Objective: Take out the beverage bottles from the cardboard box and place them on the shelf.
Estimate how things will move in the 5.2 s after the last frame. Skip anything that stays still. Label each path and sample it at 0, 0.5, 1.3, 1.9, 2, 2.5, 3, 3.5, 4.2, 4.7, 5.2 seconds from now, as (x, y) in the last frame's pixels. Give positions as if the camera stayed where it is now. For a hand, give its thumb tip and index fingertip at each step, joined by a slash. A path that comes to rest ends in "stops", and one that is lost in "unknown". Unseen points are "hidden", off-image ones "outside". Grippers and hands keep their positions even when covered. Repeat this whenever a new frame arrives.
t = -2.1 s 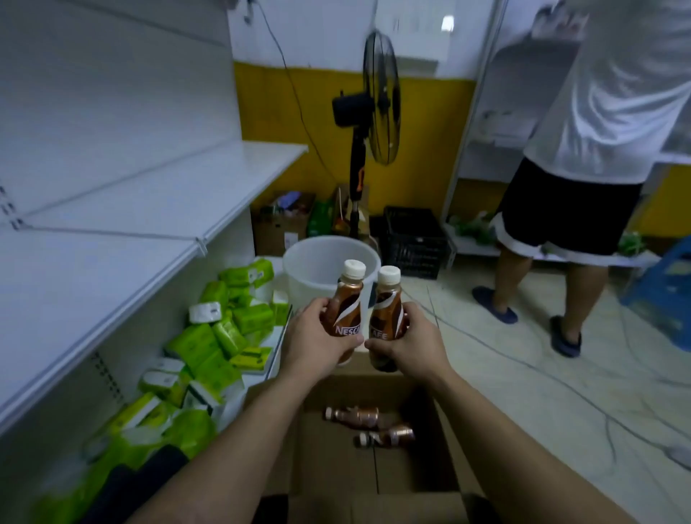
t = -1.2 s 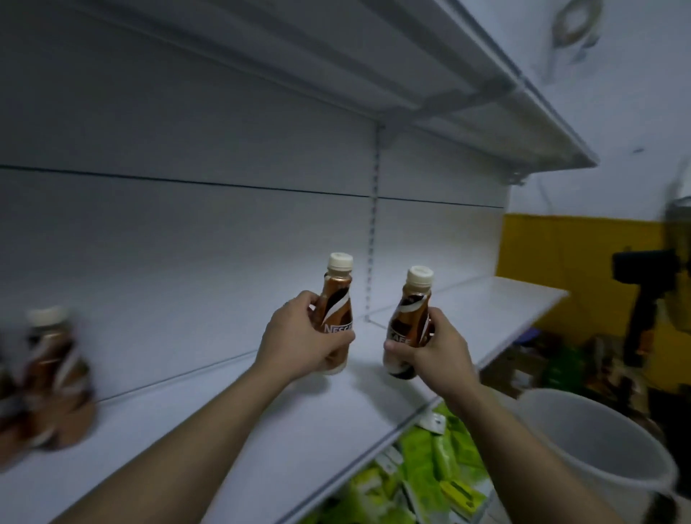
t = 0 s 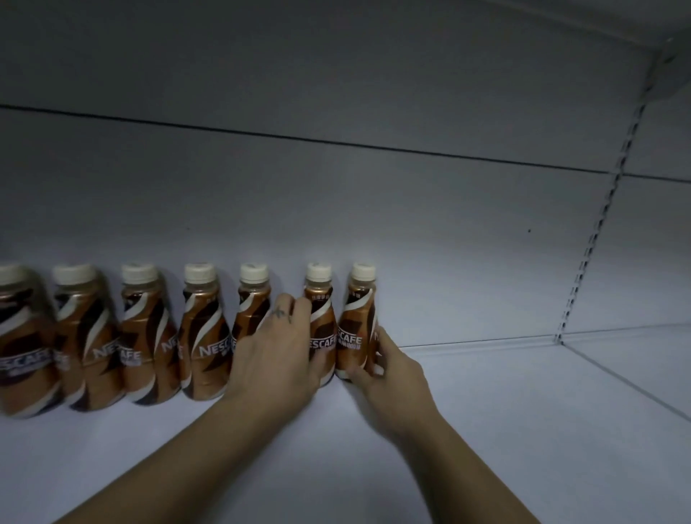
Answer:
brown Nescafe coffee bottle: (318, 322) (303, 313) hidden hidden hidden hidden hidden hidden hidden hidden hidden
brown Nescafe coffee bottle: (357, 321) (343, 322) stops
left hand: (331, 342)/(313, 309) (330, 346)/(320, 312) outside outside outside outside outside outside outside outside outside
right hand: (340, 365)/(351, 335) (333, 367)/(376, 317) outside unknown

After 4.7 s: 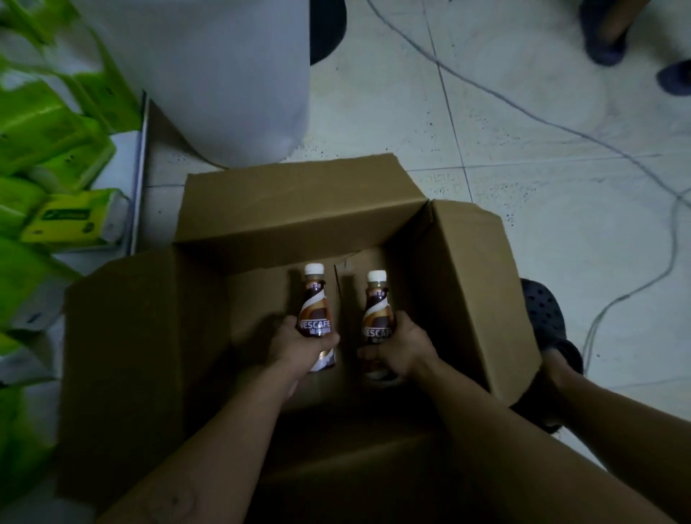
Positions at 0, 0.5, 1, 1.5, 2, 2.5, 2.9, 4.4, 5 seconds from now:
brown Nescafe coffee bottle: (315, 318) (353, 86) hidden hidden hidden hidden hidden hidden hidden
brown Nescafe coffee bottle: (377, 324) (548, 126) hidden hidden hidden hidden hidden hidden hidden
left hand: (340, 338)/(314, 322) (423, 169)/(343, 82) unknown
right hand: (360, 352)/(379, 318) (423, 219)/(507, 137) unknown

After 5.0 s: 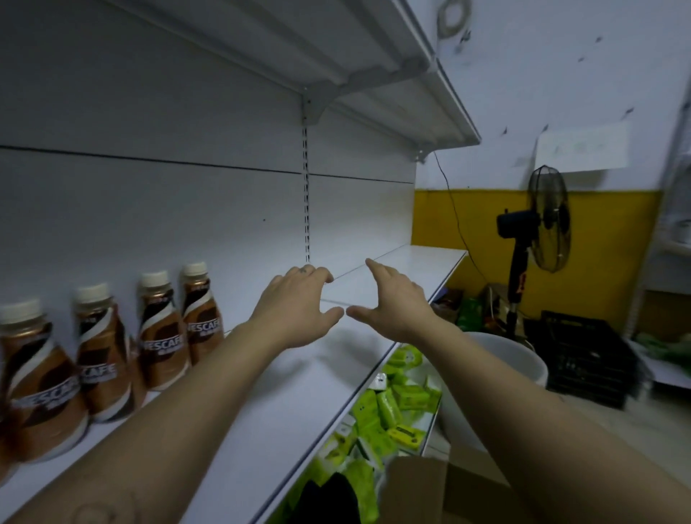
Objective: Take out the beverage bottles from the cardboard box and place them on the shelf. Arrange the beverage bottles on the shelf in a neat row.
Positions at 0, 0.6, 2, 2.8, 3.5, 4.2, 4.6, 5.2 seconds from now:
left hand: (344, 303)/(333, 271) (278, 326)/(253, 287) unknown
right hand: (345, 304)/(369, 253) (298, 324)/(314, 263) unknown

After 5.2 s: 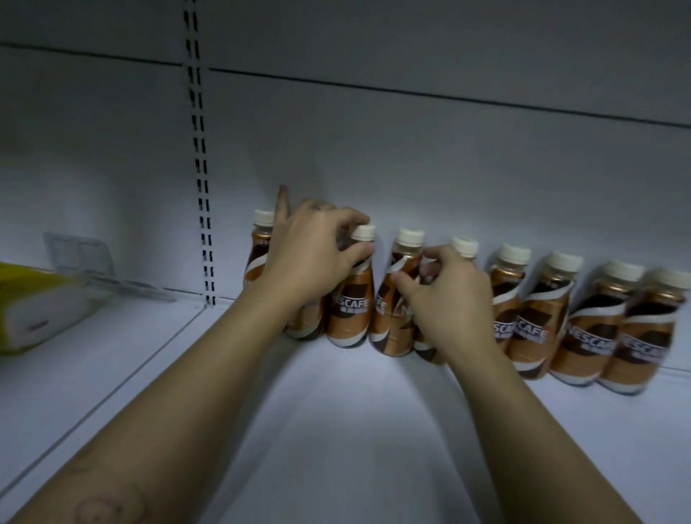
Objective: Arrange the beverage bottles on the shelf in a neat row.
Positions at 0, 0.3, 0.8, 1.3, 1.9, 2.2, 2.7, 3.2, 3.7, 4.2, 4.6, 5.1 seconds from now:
brown Nescafe coffee bottle: (503, 299) (503, 299) (503, 299) (503, 299) (503, 299) (503, 299) (503, 299) (504, 309) (499, 308) stops
brown Nescafe coffee bottle: (352, 287) (366, 284) stops
brown Nescafe coffee bottle: (397, 294) (406, 297) (412, 296) (417, 296) (415, 301) (429, 300) stops
brown Nescafe coffee bottle: (451, 292) (451, 292) (455, 302) (455, 303) (454, 304) (457, 306) (455, 301) (458, 304) (454, 302) (454, 310) stops
left hand: (376, 237)/(367, 213) (429, 236)/(433, 204) (421, 242)/(422, 221) (427, 237)/(419, 217) (422, 238)/(416, 218) (473, 245)/(484, 214) (474, 245)/(466, 223) (482, 261)/(477, 234) (478, 262)/(473, 232) (538, 263)/(532, 231) (534, 260)/(527, 237) (541, 262)/(531, 226)
right hand: (397, 270)/(418, 254) (394, 280)/(413, 270) (418, 270)/(421, 255) (435, 280)/(453, 288) (445, 292)/(450, 282) (458, 287)/(457, 268) (551, 246)/(541, 227) (489, 287)/(505, 274) (487, 282)/(514, 280) (530, 282)/(540, 265) (509, 303)/(520, 270) (600, 292)/(591, 273)

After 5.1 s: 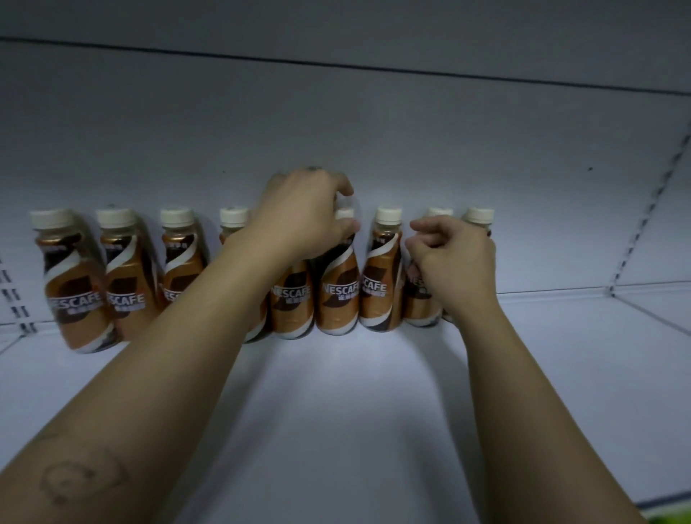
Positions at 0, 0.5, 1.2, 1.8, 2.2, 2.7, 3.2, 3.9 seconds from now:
brown Nescafe coffee bottle: (338, 274) (339, 281) (339, 281) (336, 277) (335, 276) (361, 273) stops
brown Nescafe coffee bottle: (428, 272) (428, 272) (428, 272) (428, 272) (428, 272) (428, 272) (473, 272) (445, 270)
left hand: (361, 220)/(353, 186) (386, 209)/(401, 196) (392, 234)/(390, 196) (359, 226)/(355, 201) (366, 220)/(365, 187) (420, 213)/(419, 178) (452, 224)/(449, 187) (445, 221)/(444, 201)
right hand: (419, 238)/(411, 223) (373, 257)/(385, 250) (379, 266)/(387, 259) (372, 268)/(380, 245) (385, 260)/(397, 230) (456, 242)/(448, 232) (441, 257)/(448, 236) (428, 264)/(437, 240)

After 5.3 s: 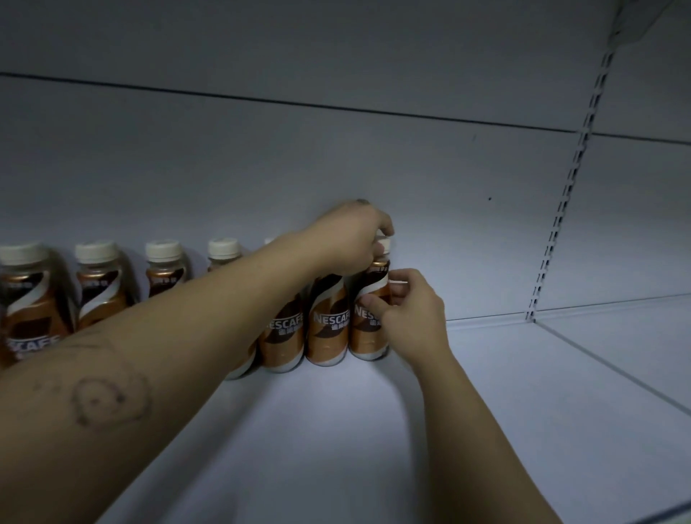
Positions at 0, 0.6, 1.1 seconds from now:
left hand: (382, 240)/(390, 227) (387, 241)/(379, 230) (350, 268)/(361, 229)
right hand: (363, 296)/(382, 277) (372, 296)/(375, 273) (358, 316)/(370, 283)

